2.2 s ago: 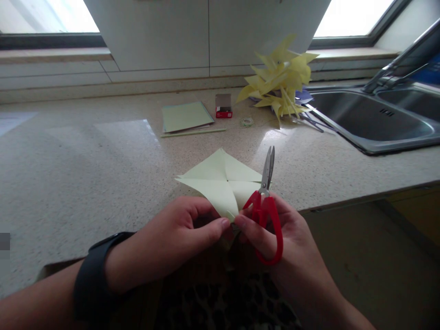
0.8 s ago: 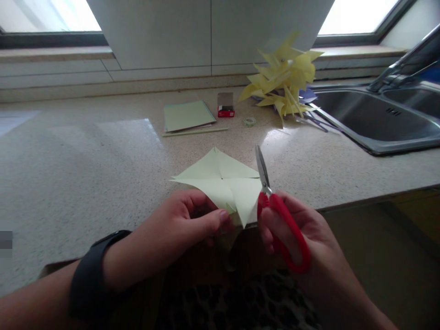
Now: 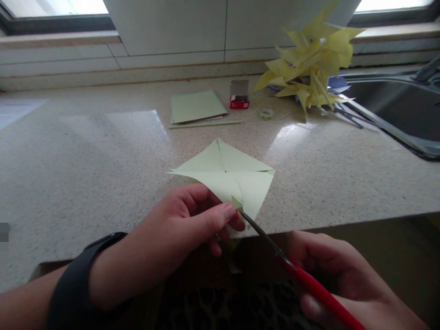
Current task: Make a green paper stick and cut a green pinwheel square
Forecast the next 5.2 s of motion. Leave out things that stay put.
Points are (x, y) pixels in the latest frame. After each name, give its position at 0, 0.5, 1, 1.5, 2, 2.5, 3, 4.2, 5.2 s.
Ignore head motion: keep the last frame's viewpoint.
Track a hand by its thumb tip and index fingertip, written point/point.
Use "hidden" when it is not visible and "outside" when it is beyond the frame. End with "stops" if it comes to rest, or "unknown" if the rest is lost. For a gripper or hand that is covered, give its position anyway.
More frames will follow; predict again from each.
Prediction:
green paper pinwheel square: (225, 174) (226, 175) (224, 174) (218, 172) (213, 171) (213, 169) (211, 168) (208, 169) (216, 174)
red-handled scissors: (292, 268) (287, 262) (289, 263) (279, 264) (269, 261) (268, 259) (266, 259) (267, 257) (284, 266)
left hand: (240, 208)/(240, 222) (240, 208)/(240, 222) (240, 210)/(241, 223) (237, 200)/(240, 213) (234, 195)/(236, 209) (236, 193)/(236, 210) (234, 192)/(235, 208) (232, 195)/(233, 210) (234, 201)/(234, 215)
right hand: (297, 295)/(301, 290) (292, 290)/(301, 289) (291, 288)/(303, 294) (278, 291)/(284, 294) (260, 283)/(279, 292) (257, 283)/(271, 291) (253, 278)/(267, 289) (254, 282)/(274, 296) (294, 295)/(291, 298)

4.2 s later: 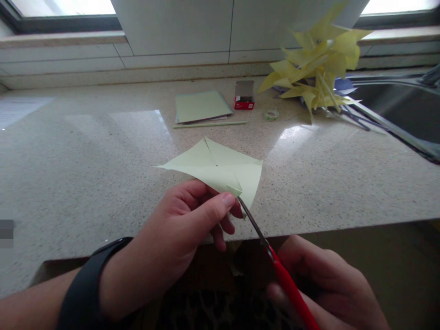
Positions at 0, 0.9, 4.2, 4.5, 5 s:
green paper pinwheel square: (217, 169) (225, 174) (231, 173) (227, 173) (224, 171)
red-handled scissors: (275, 260) (290, 269) (320, 281) stops
left hand: (242, 195)/(242, 211) (244, 202)/(244, 216) (250, 220)/(243, 234) (250, 218)/(242, 234) (247, 215)/(240, 230)
right hand: (263, 285)/(282, 300) (305, 300)/(300, 303) (313, 295)/(290, 256) (310, 295)/(290, 260) (306, 285)/(283, 263)

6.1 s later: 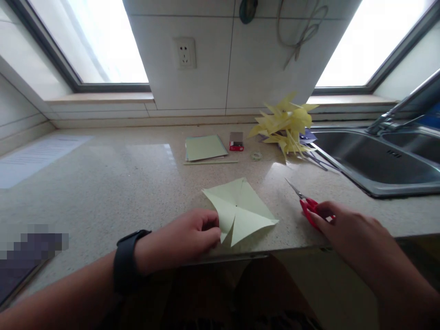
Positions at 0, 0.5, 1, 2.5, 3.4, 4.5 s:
green paper pinwheel square: (236, 208) (231, 203) (236, 200) (222, 192) stops
small red pin box: (236, 143) (236, 143) (236, 143) (240, 151) (246, 159) (245, 161)
left hand: (222, 236)/(224, 243) (203, 216)/(196, 224) (211, 213)/(212, 206) (228, 239)/(232, 238) (227, 239)/(230, 237) (225, 231)/(232, 228)
right hand: (311, 214)/(312, 214) (303, 210)/(307, 213) (305, 208)/(304, 214) (242, 155)/(245, 156) (304, 190)/(302, 183) (251, 155)/(249, 157)

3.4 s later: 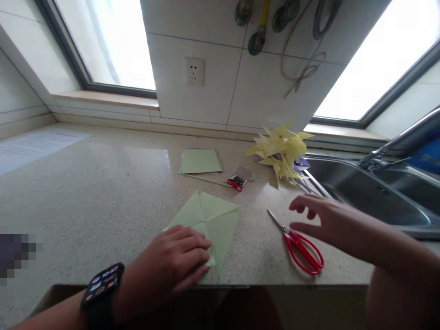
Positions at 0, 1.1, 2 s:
left hand: (206, 267)/(210, 265) (205, 258)/(213, 254) (205, 256)/(213, 253)
right hand: (291, 222)/(291, 212) (244, 176)/(243, 178) (245, 185)/(237, 187)

